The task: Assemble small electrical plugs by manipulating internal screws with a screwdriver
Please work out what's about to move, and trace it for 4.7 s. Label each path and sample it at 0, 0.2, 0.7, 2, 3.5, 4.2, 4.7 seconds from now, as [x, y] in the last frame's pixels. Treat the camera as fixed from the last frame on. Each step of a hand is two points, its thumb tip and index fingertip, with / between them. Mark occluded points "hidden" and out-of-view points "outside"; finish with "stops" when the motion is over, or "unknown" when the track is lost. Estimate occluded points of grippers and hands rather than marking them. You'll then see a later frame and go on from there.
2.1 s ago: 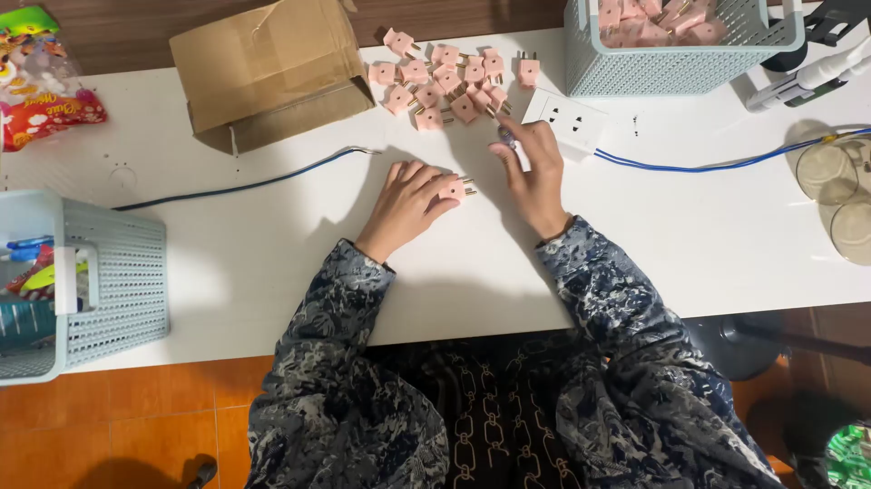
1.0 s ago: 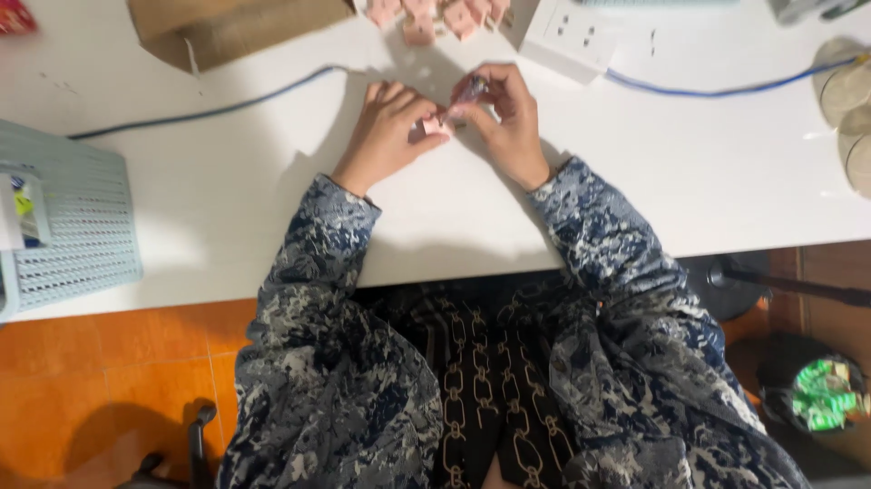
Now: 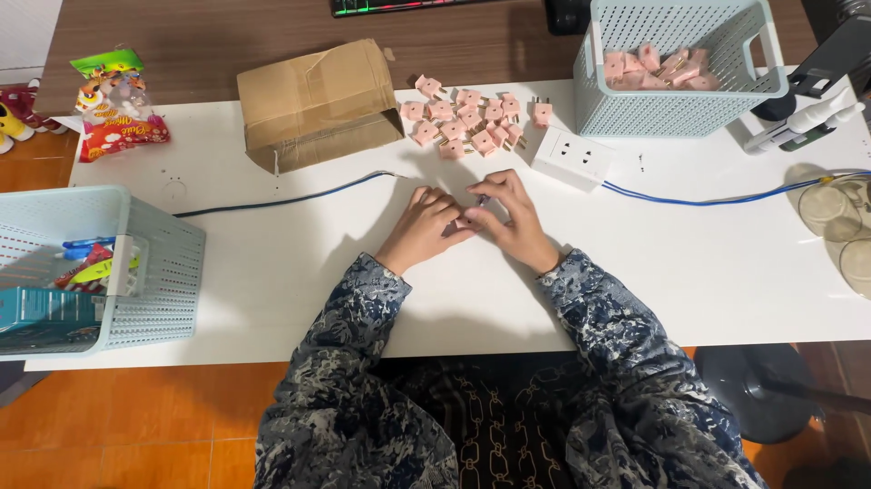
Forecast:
pink plug body: [460, 223] [469, 220] [468, 222] [467, 222] [468, 215] [451, 195] [427, 179]
clear-handled screwdriver: [479, 204] [482, 198] [480, 202] [480, 201] [528, 165] [513, 209] [506, 231]
left hand: [472, 233]/[459, 221] [473, 235]/[460, 221] [469, 237]/[461, 217] [466, 236]/[462, 218] [466, 221]/[470, 210] [442, 189]/[454, 180] [415, 169]/[431, 166]
right hand: [471, 206]/[471, 183] [485, 199]/[479, 173] [475, 207]/[470, 185] [478, 204]/[471, 184] [526, 173]/[528, 145] [488, 207]/[492, 203] [480, 229]/[473, 224]

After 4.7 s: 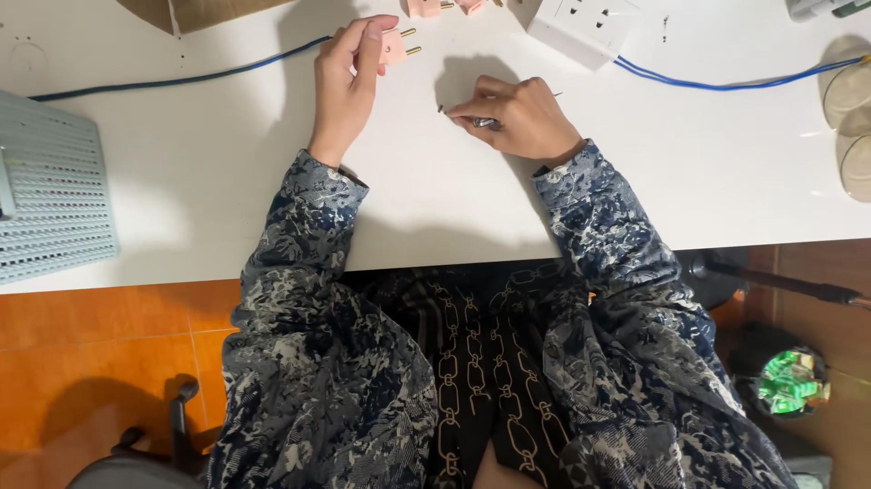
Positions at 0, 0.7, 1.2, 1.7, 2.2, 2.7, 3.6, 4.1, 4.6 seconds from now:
pink plug body: [391, 48] [324, 17] [344, 29] [376, 55] [433, 105] [437, 125] stops
clear-handled screwdriver: [490, 122] [470, 130] [437, 98] [461, 87] [472, 115] [470, 127] [471, 124] [486, 123] [520, 80]
pink plug cover: hidden hidden hidden hidden hidden hidden hidden [436, 110] [478, 72]
left hand: [373, 31]/[395, 27] [293, 2]/[308, 40] [319, 9]/outside [363, 38]/[380, 19] [430, 91]/[446, 68] [439, 145]/[449, 102] [435, 137]/[433, 112] [438, 117]/[435, 106] [428, 115]/[426, 85]
right hand: [459, 119]/[450, 113] [457, 116]/[435, 111] [416, 87]/[402, 72] [439, 80]/[432, 63] [434, 129]/[435, 91] [444, 143]/[446, 112] [446, 139]/[446, 115] [448, 124]/[446, 107] [487, 68]/[486, 64]

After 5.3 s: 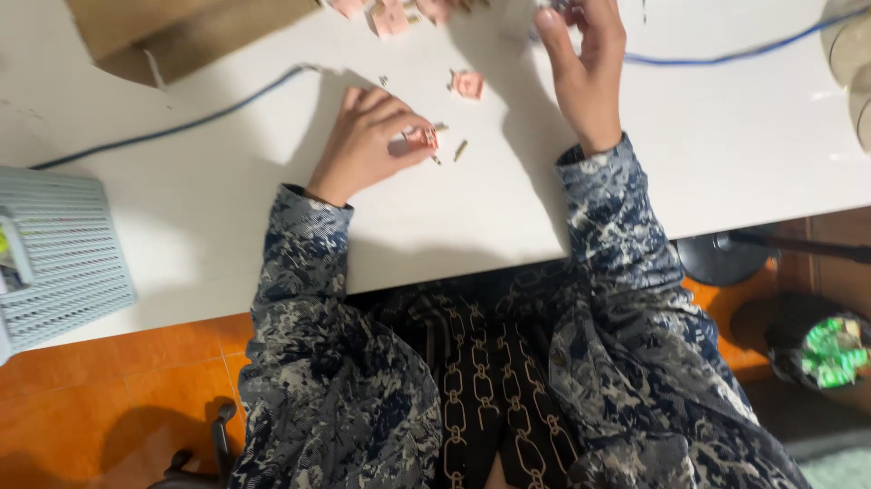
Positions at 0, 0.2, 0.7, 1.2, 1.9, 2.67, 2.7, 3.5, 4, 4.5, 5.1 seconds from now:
clear-handled screwdriver: [555, 14] [534, 35] [517, 72] stops
brass plug pin: [460, 151] [460, 151] [460, 151] [460, 151] [460, 151] [459, 158] [460, 159] [457, 116] [447, 125] [443, 133] [441, 132]
tiny terminal screw: [437, 160] [437, 160] [437, 160] [437, 160] [437, 160] [439, 166] [440, 166] [430, 122] [439, 129] [437, 131] hidden
left hand: [433, 155]/[428, 131] [436, 153]/[430, 136] [440, 154]/[433, 136] [443, 156]/[442, 134] [432, 106]/[427, 90] [432, 165]/[431, 142] [432, 165]/[432, 144] [427, 123]/[427, 118] [442, 130]/[445, 122] [438, 130]/[445, 114] [431, 133]/[442, 106]
right hand: [547, 10]/[553, 8] [533, 31]/[543, 24] [535, 85]/[536, 71] [566, 52]/[603, 17] [480, 62]/[478, 45] [468, 159]/[459, 152] [468, 159]/[459, 153] [463, 120]/[455, 109] [453, 128]/[447, 120] [450, 130]/[442, 123] [436, 138]/[433, 125]

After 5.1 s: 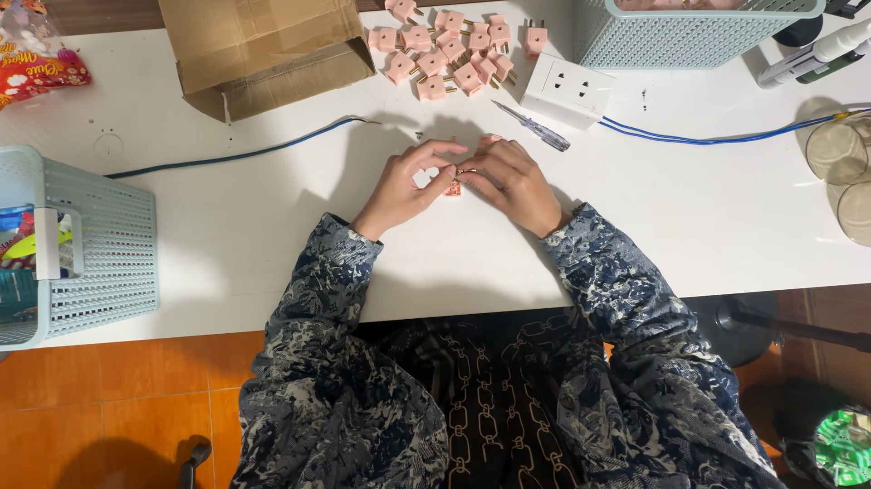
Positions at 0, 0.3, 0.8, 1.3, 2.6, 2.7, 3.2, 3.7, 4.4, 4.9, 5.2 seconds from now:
dark blue cable with stripped end: [241, 158] [241, 158] [241, 158] [241, 158] [241, 158] [241, 158] [241, 158] [235, 153] [269, 172] [282, 177] [275, 180]
left hand: [455, 172]/[467, 150] [456, 181]/[461, 154] [457, 166]/[458, 173] [443, 195]/[438, 166] [446, 193]/[447, 181] [447, 194]/[449, 179] [443, 196]/[445, 170] [359, 121]/[353, 123] [415, 139]/[412, 147] [432, 149]/[428, 159] [433, 152]/[429, 161]
right hand: [459, 177]/[458, 165] [462, 173]/[461, 165] [462, 170]/[460, 164] [461, 170]/[461, 161] [465, 185]/[458, 182] [464, 185]/[457, 182] [463, 188]/[461, 183] [457, 195]/[458, 162] [461, 147]/[459, 130] [448, 164]/[448, 152] [448, 166]/[451, 157]

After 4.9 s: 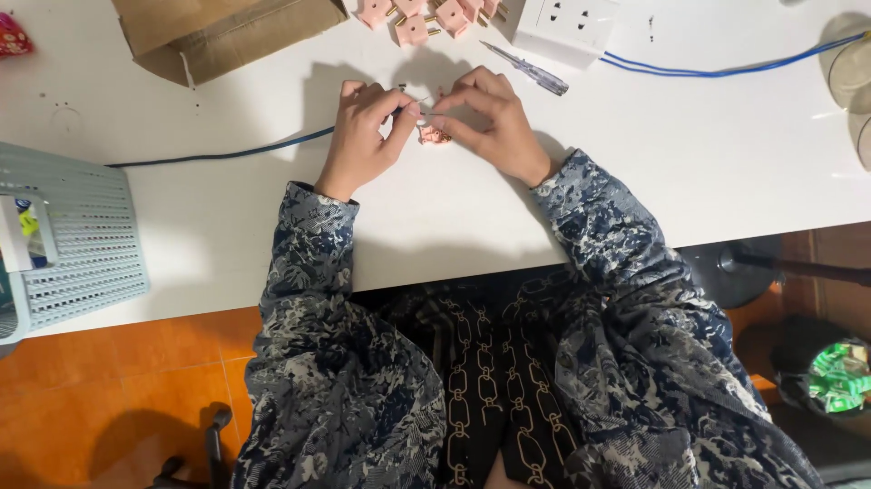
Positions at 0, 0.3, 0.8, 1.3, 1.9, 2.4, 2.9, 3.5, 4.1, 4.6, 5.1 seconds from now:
left hand: [415, 107]/[412, 119] [416, 111]/[414, 121] [426, 113]/[419, 125] [428, 118]/[422, 133] [418, 123]/[413, 128] [431, 142]/[426, 123] [423, 132]/[421, 123] [430, 125]/[431, 117] [429, 120]/[429, 122] stops
right hand: [434, 123]/[434, 109] [434, 125]/[437, 115] [438, 120]/[444, 103] [443, 113]/[443, 107] [440, 124]/[441, 96] [453, 130]/[454, 115] [451, 123]/[451, 116] [447, 124]/[446, 119] [443, 125]/[441, 117] stops

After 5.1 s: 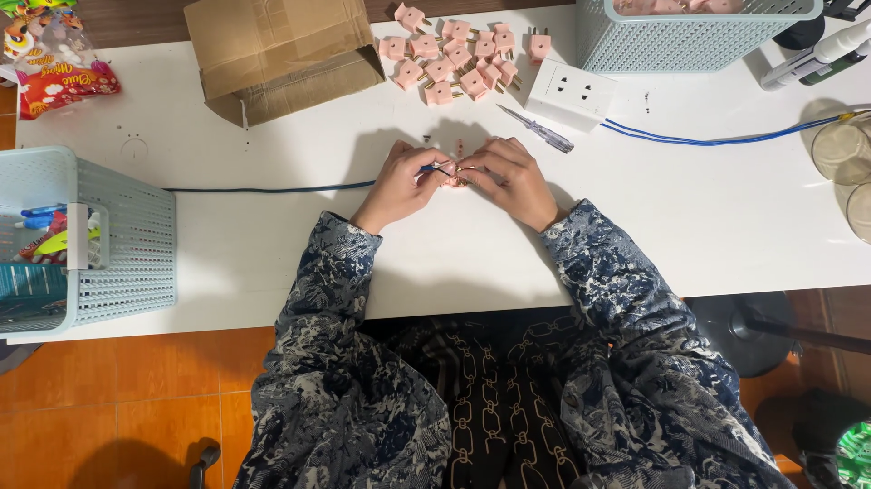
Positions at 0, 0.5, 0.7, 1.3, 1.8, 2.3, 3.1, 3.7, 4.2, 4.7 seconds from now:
left hand: [453, 169]/[451, 170] [427, 154]/[424, 166] [441, 166]/[443, 171] [441, 167]/[437, 173] [442, 167]/[433, 175] [445, 181]/[437, 163] [448, 189]/[444, 170] [438, 162]/[430, 173] [439, 165]/[432, 176] [441, 167]/[435, 178]
right hand: [459, 174]/[459, 166] [470, 161]/[468, 150] [469, 168]/[466, 155] [467, 163]/[462, 155] [465, 167]/[461, 156] [469, 162]/[469, 155] [461, 189]/[457, 181] [469, 169]/[465, 158] stops

